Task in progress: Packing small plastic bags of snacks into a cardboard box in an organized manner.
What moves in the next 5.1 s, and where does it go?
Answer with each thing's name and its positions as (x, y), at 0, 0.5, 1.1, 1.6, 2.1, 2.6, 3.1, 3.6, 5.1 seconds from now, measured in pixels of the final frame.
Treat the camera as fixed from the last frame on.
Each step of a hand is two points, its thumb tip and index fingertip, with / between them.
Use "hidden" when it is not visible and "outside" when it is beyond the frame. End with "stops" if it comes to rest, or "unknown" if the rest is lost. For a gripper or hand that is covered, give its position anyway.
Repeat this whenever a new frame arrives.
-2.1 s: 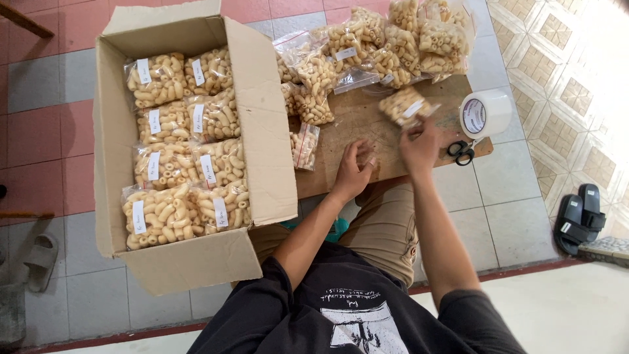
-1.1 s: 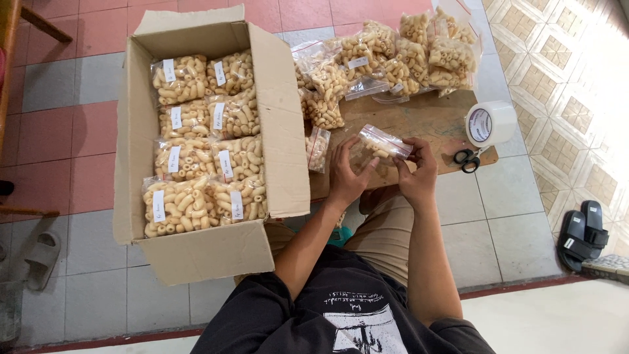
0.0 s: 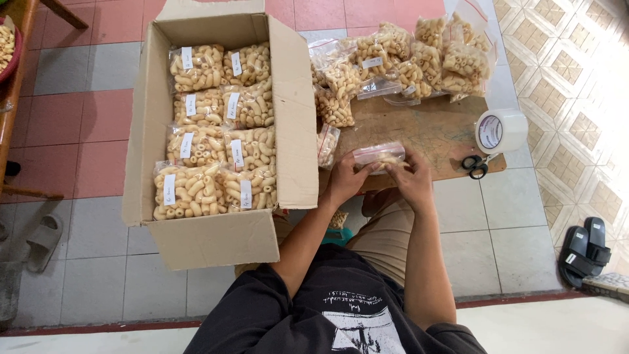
small labeled bag of macaroni snacks: (379, 159) (381, 173) (385, 171) (386, 173) (383, 172) (375, 181) (382, 175) (383, 169) (386, 159)
left hand: (378, 161)/(379, 155) (379, 160)/(382, 158) (377, 164)/(381, 164) (379, 167)/(377, 164) (377, 161)/(374, 162) (381, 163)/(376, 147) (373, 156)/(363, 153) (385, 167)/(371, 145) (390, 174)/(376, 145)
right hand: (381, 165)/(394, 147) (388, 168)/(391, 168) (389, 165)/(392, 168) (392, 162)/(396, 157) (404, 161)/(405, 160) (383, 165)/(383, 157) (379, 175)/(390, 157) (396, 159)/(394, 157) (394, 158)/(399, 151)

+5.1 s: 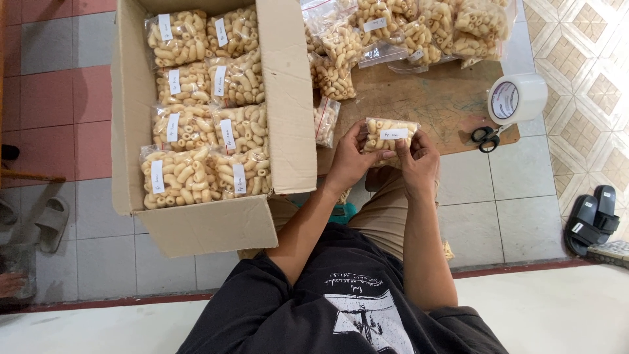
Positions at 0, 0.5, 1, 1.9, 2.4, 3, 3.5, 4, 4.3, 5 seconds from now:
small labeled bag of macaroni snacks: (390, 137) (391, 140) (393, 140) (324, 111) (183, 108) (168, 121) (166, 126) (167, 126) (164, 121) (172, 122)
left hand: (394, 153)/(379, 121) (392, 153)/(380, 122) (392, 142)/(381, 126) (283, 193)/(223, 136) (173, 162)/(105, 119) (165, 162)/(138, 130) (172, 159)/(148, 129) (177, 159)/(151, 129) (184, 159)/(160, 129) (397, 152)/(368, 112)
right hand: (399, 136)/(404, 127) (398, 137)/(401, 134) (397, 134)/(404, 130) (324, 107)/(334, 84) (133, 90)/(150, 91) (126, 120)/(109, 93) (162, 132)/(129, 119) (167, 134)/(145, 109) (174, 145)/(151, 109) (380, 82)/(382, 50)

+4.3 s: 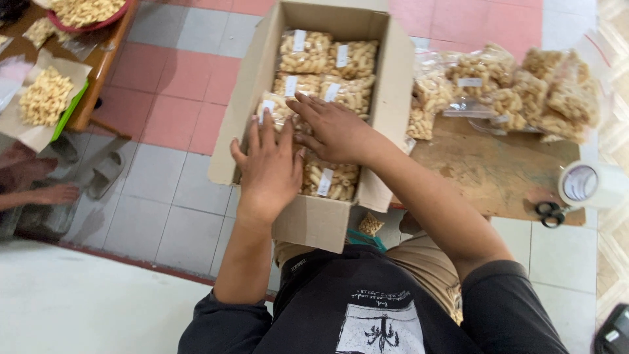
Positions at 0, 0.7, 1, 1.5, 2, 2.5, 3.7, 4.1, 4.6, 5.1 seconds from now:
small labeled bag of macaroni snacks: (421, 123) (421, 123) (421, 123) (421, 121) (444, 142) (444, 146) (468, 206) (472, 210) (466, 207) (468, 213)
left hand: (300, 153)/(289, 122) (486, 201)/(466, 158) (450, 195)/(439, 167) (433, 193)/(426, 169) (439, 190)/(436, 167) (446, 205)/(446, 186) (460, 204)/(457, 197) (469, 197)/(460, 209) (461, 204)/(461, 196) (464, 223)/(444, 180)
right hand: (298, 139)/(288, 104) (494, 135)/(503, 109) (445, 146)/(451, 133) (423, 138)/(429, 134) (458, 172)/(469, 165) (466, 151)/(464, 151) (472, 198)/(467, 205) (465, 200)/(473, 193) (470, 201)/(495, 186) (480, 210)/(477, 208)

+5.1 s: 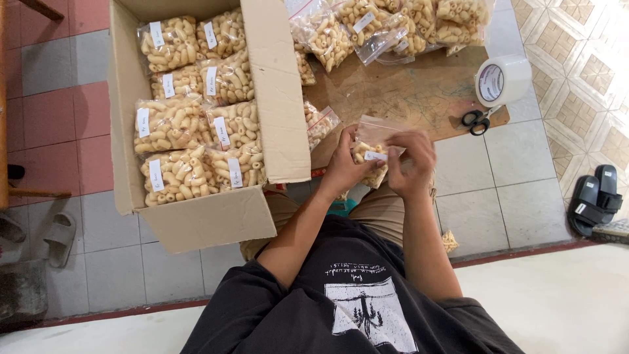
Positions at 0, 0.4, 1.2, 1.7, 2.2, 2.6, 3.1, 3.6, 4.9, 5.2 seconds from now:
small labeled bag of macaroni snacks: (374, 153) (368, 157) (374, 143) (375, 139) (376, 139) (375, 140) (375, 138) (374, 135) (171, 57) (166, 71)
left hand: (384, 163)/(358, 128) (379, 153)/(363, 132) (377, 142)/(364, 127) (377, 148)/(364, 133) (382, 150)/(367, 132) (378, 144)/(363, 130) (375, 142)/(362, 125) (368, 136)/(360, 126) (173, 134)/(137, 98) (169, 132)/(138, 104)
right hand: (388, 146)/(385, 145) (380, 150)/(377, 135) (379, 146)/(386, 127) (386, 135)/(386, 124) (386, 133)/(389, 124) (392, 132)/(390, 129) (394, 130)/(390, 132) (378, 137)/(389, 121) (134, 35)/(137, 17) (122, 60)/(123, 47)

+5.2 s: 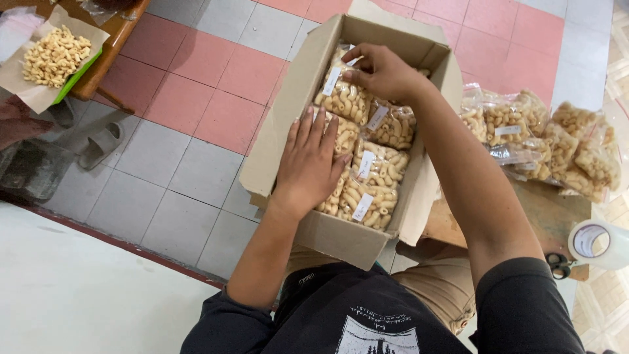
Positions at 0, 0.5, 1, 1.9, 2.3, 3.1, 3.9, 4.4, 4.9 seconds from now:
small labeled bag of macaroni snacks: (530, 160) (530, 160) (530, 160) (530, 160) (530, 160) (550, 176) (514, 214) (495, 228) (481, 219)
left hand: (349, 153)/(335, 117) (346, 152)/(328, 117) (344, 159)/(341, 122) (554, 250)/(554, 188) (575, 245)/(568, 210) (552, 200)/(558, 176) (537, 235)/(526, 219) (520, 242)/(500, 226) (493, 225)/(486, 218)
right hand: (344, 76)/(344, 63) (343, 66)/(344, 58) (360, 110)/(336, 85) (548, 162)/(560, 134) (589, 196)/(590, 187) (564, 179)/(574, 192) (547, 227)/(555, 217) (528, 230)/(539, 232) (497, 228)/(504, 227)

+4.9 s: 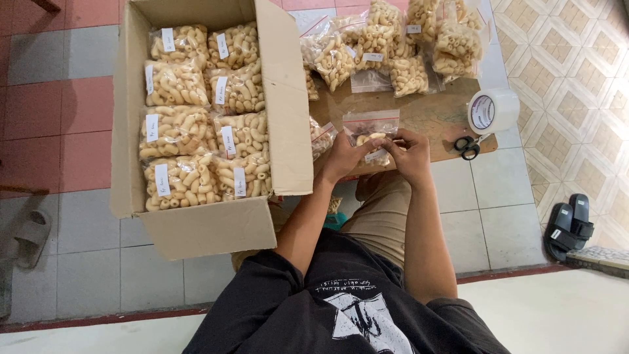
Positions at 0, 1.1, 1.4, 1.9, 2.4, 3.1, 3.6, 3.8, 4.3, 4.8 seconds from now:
small labeled bag of macaroni snacks: (374, 139) (377, 130) (376, 132) (383, 130) (378, 136) (379, 139) (384, 140) (383, 137) (383, 134) (385, 132)
left hand: (370, 140)/(367, 137) (375, 131)/(372, 131) (376, 132)/(374, 132) (380, 140)/(375, 126) (383, 140)/(370, 114) (382, 134)/(366, 117) (382, 141)/(374, 120) (380, 139)/(369, 121) (385, 144)/(374, 121) (385, 138)/(373, 109)
right hand: (377, 141)/(383, 137) (384, 130)/(387, 131) (385, 131)/(389, 131) (396, 123)/(406, 121) (386, 127)/(383, 120) (379, 147)/(395, 116) (380, 147)/(402, 120) (389, 133)/(397, 122) (392, 129)/(394, 129) (401, 122)/(396, 131)

